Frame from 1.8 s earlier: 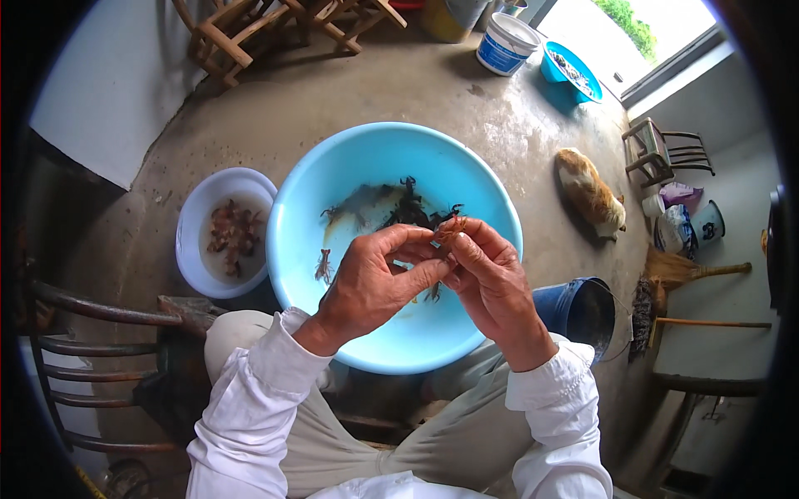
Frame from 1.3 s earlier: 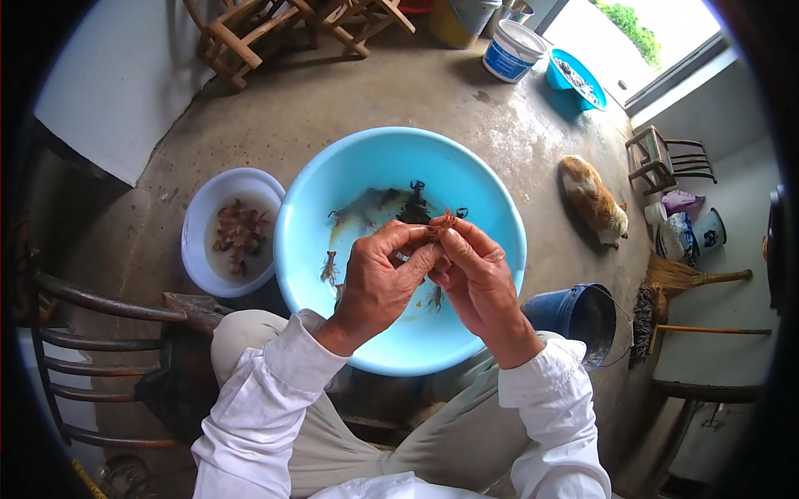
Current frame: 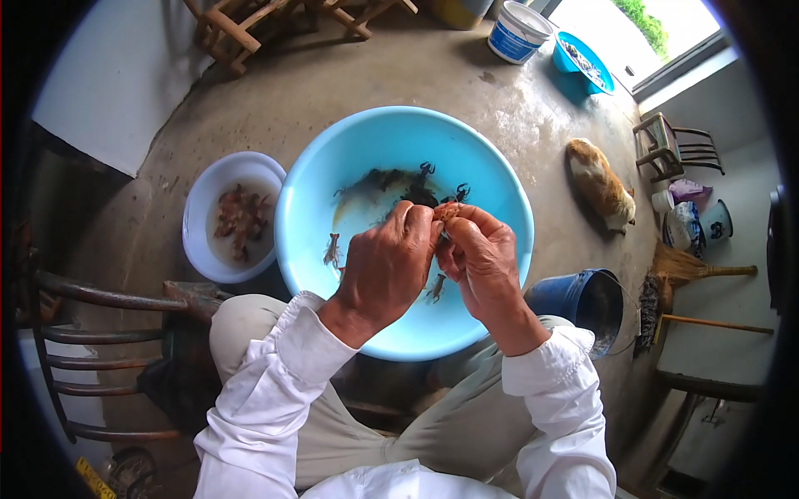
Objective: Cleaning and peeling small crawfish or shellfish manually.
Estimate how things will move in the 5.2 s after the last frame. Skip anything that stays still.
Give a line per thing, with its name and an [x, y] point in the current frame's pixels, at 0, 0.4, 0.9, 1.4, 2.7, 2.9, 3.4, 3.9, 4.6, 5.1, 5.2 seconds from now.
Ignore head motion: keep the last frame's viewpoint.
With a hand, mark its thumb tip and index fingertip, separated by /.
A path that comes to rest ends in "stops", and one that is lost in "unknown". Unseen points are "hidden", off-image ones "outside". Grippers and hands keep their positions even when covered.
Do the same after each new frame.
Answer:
small reddish-brown crayfish: [446, 213] [441, 213] [440, 218] [438, 236] [462, 247] [455, 239] [457, 255] [453, 233] [449, 232] [461, 245] [461, 245]
left hand: [435, 226]/[426, 220] [441, 232]/[422, 233] [436, 220]/[428, 244] [433, 225]/[435, 256] [449, 250]/[457, 236] [446, 247]/[452, 230] [461, 270]/[463, 269] [455, 261]/[458, 250] [455, 254]/[455, 234] [462, 261]/[462, 243] [460, 261]/[460, 243]
right hand: [450, 215]/[435, 214] [447, 218]/[434, 215] [444, 226]/[437, 221] [462, 228]/[460, 218] [484, 229]/[452, 241] [469, 242]/[454, 239] [470, 260]/[466, 251] [475, 254]/[472, 239] [458, 256]/[454, 256] [462, 259]/[458, 256] [466, 259]/[462, 258]

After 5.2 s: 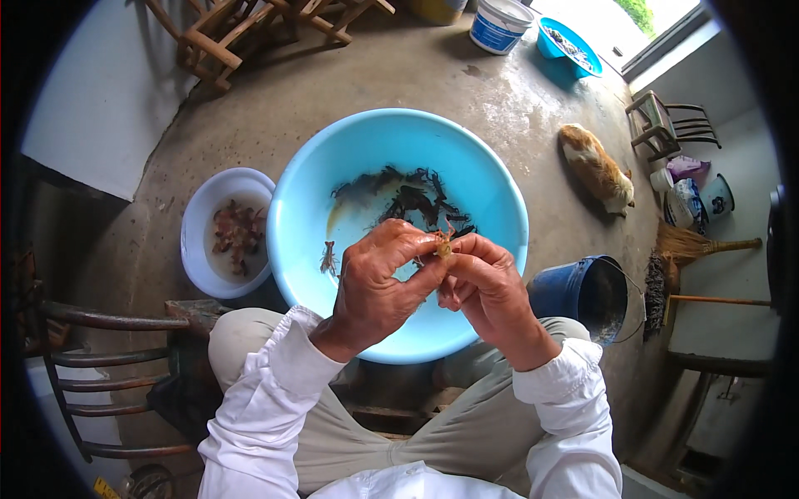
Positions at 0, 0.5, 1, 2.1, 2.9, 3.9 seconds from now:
small reddish-brown crayfish: [443, 246] [444, 248] [401, 201] hidden hidden hidden
small reddish-brown crayfish: [420, 302] [420, 302] [420, 302] [420, 302] hidden [387, 288]
left hand: [443, 262]/[441, 244] [441, 261]/[439, 248] [409, 220]/[411, 205] [275, 133]/[278, 123] [297, 148]/[315, 144] [306, 152]/[317, 139]
right hand: [450, 259]/[446, 259] [448, 263]/[446, 264] [597, 259]/[595, 260] [616, 271]/[614, 278] [413, 310]/[410, 307] [422, 278]/[425, 283]

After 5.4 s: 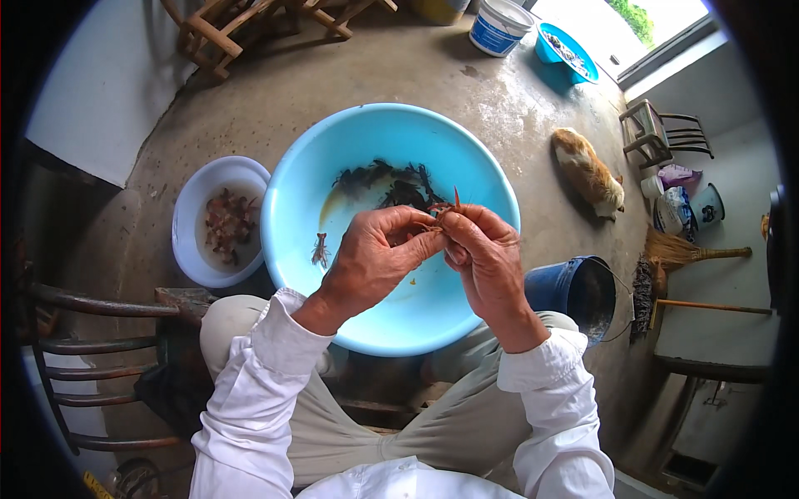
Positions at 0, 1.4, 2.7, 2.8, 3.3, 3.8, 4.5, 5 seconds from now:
small reddish-brown crayfish: [442, 215] [466, 231] [444, 259] [427, 253] [401, 245] [397, 225] [455, 222] [441, 228]
left hand: [449, 240]/[447, 236] [451, 248]/[446, 251] [436, 223]/[448, 234] [421, 210]/[435, 223] [387, 196]/[402, 205] [402, 200]/[425, 204] [432, 239]/[437, 209] [418, 250]/[445, 211]
right hand: [452, 220]/[443, 214] [452, 231]/[453, 230] [606, 314]/[608, 313] [607, 326]/[606, 324] [440, 258]/[440, 244] [402, 235]/[403, 241] [432, 238]/[424, 245] [436, 240]/[428, 245]

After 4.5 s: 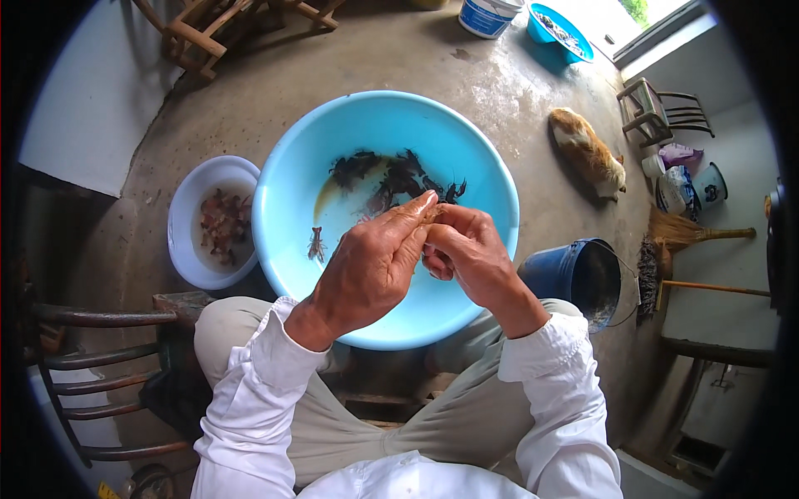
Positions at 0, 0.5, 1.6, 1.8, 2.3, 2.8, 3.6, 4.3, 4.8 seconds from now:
small reddish-brown crayfish: [431, 215] [426, 222] [428, 220] [427, 222] [420, 223] [431, 238] [435, 237] [419, 213] [415, 215]
left hand: [421, 230]/[426, 198] [409, 241]/[434, 200] [410, 236]/[407, 229] [414, 233]/[409, 225] [415, 224]/[408, 236] [419, 241]/[417, 267] [426, 231]/[442, 256] [425, 220]/[438, 219] [424, 228]/[440, 215]
right hand: [423, 228]/[415, 236] [427, 230]/[419, 236] [427, 224]/[415, 222] [432, 231]/[416, 223] [429, 233]/[427, 218] [449, 234]/[444, 225] [619, 270]/[622, 259] [456, 235]/[419, 251] [441, 228]/[431, 236]

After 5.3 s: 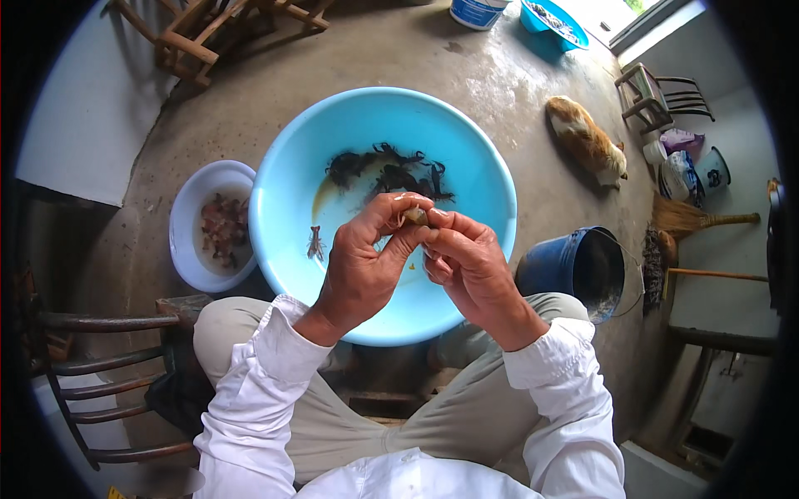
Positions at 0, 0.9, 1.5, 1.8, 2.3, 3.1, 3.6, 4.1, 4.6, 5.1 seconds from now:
small reddish-brown crayfish: [415, 216] [409, 203] [293, 139] hidden hidden hidden hidden hidden hidden hidden
small reddish-brown crayfish: hidden hidden [351, 291] [351, 291] [351, 291] hidden hidden [400, 266] [416, 250] [418, 221]
left hand: [423, 229]/[426, 205] [414, 221]/[416, 197] [306, 144]/[310, 135] [176, 155]/[186, 150] [277, 144]/[284, 126] [170, 157]/[196, 128] [228, 134]/[248, 123] [400, 218]/[395, 217] [417, 240]/[414, 261] [411, 225]/[416, 224]
right hand: [429, 227]/[428, 228] [426, 243]/[426, 243] [608, 246]/[605, 248] [609, 284]/[612, 281] [606, 261]/[609, 261] [367, 286]/[377, 287] [373, 284]/[377, 283] [416, 281]/[411, 273] [429, 263]/[425, 252] [436, 239]/[432, 230]

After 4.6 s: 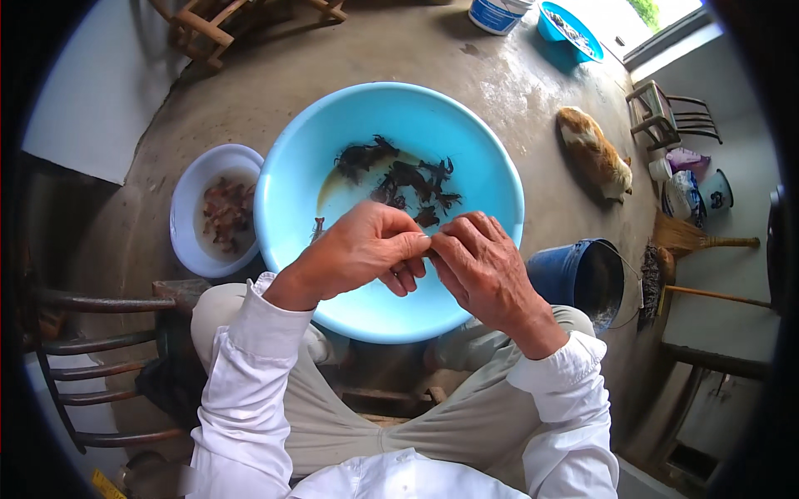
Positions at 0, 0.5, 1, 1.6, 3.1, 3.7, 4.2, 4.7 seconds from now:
small reddish-brown crayfish: [428, 248] [433, 219] [440, 199] [448, 204] [435, 208] [433, 215] [443, 210] [438, 216]
left hand: [431, 238]/[425, 259] [426, 222]/[430, 222] [422, 219]/[426, 198] [414, 233]/[440, 209] [424, 209]/[429, 204] [416, 216]/[425, 213] [422, 208]/[436, 208] [429, 213]/[438, 212]
right hand: [440, 262]/[438, 250] [449, 238]/[448, 229] [448, 209]/[433, 209] [451, 208]/[439, 213] [441, 222]/[430, 212] [478, 218]/[472, 203] [627, 279]/[631, 263] [443, 243]/[448, 225]

